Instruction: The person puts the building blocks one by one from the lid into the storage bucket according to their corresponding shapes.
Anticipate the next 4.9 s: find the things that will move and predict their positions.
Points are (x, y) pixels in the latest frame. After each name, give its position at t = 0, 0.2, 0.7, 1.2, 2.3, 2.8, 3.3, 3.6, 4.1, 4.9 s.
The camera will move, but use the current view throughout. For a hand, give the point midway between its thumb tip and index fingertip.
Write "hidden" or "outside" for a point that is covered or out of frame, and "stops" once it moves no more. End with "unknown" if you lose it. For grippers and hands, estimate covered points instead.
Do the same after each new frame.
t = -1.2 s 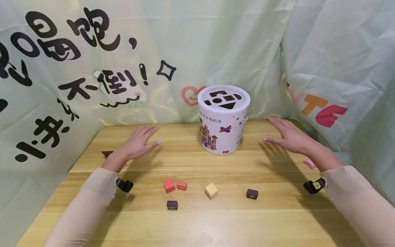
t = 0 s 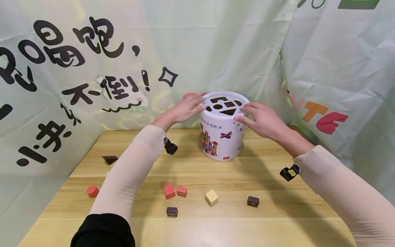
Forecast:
white shape-sorter storage bucket: (223, 128) (223, 128) (217, 133) (208, 136) (202, 139) (202, 144) (202, 145) (201, 145) (201, 144) hidden
left hand: (208, 101) (208, 104) (202, 118) (196, 128) (187, 114) (186, 119) stops
right hand: (242, 114) (243, 114) (241, 111) (232, 116) (227, 115) (229, 122) (237, 142) (228, 169) (216, 191) (213, 197)

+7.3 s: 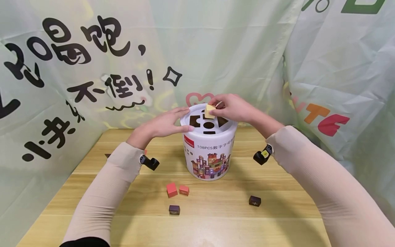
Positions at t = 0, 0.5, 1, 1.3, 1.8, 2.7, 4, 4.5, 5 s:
dark brown rectangular block: (255, 201) (255, 201) (255, 201) (255, 201) (255, 201) (255, 201) (255, 201) (255, 202) (251, 192)
right hand: (212, 110) (210, 112) (210, 115) (213, 113) (225, 113) (250, 137) (255, 198) (256, 205) (253, 193)

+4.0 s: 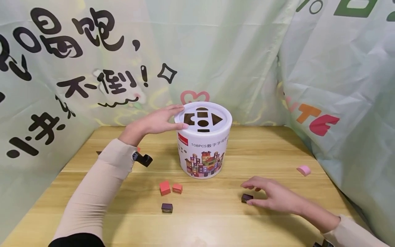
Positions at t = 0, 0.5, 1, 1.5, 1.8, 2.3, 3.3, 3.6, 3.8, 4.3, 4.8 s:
dark brown rectangular block: (247, 198) (248, 200) (245, 190) (239, 164) (234, 153) (225, 135) (205, 125) (204, 128) hidden hidden hidden
right hand: (248, 196) (249, 203) (246, 191) (242, 164) (237, 153) (228, 133) (206, 124) (205, 127) (205, 127) (210, 125) (206, 135)

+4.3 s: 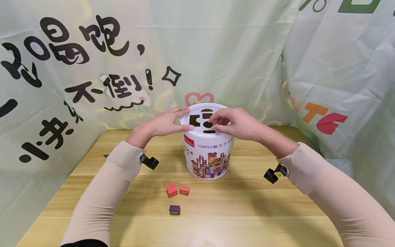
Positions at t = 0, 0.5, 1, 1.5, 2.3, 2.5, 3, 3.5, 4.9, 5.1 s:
small red rectangular block: (184, 190) (184, 190) (184, 190) (184, 190) (184, 190) (184, 190) (185, 191) (190, 186) (212, 127) (211, 125)
right hand: (215, 126) (212, 136) (206, 152) (199, 172) (188, 188) (186, 190) (187, 192) (191, 187) (214, 126) (213, 124)

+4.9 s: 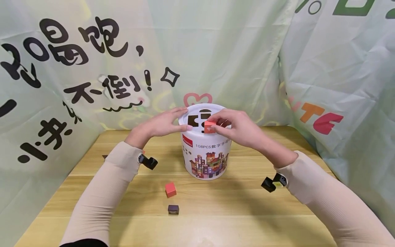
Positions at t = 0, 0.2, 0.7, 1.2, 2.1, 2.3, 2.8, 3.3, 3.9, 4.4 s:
right hand: (211, 126) (211, 124) (209, 126) (211, 128) (203, 136) (200, 143) (189, 169) (183, 187) (178, 206) (176, 210)

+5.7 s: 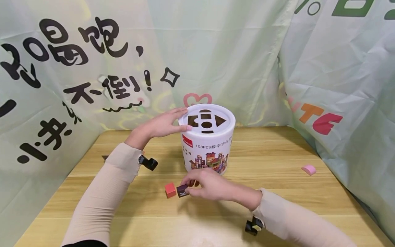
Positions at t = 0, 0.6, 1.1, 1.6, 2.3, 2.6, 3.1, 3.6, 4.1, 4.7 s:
dark purple rectangular block: (183, 191) (193, 163) (203, 139) (209, 126) (207, 127) (207, 130) hidden hidden hidden hidden
right hand: (187, 190) (198, 163) (208, 138) (214, 125) (213, 128) (213, 130) (220, 126) (234, 125) (257, 129) (284, 141)

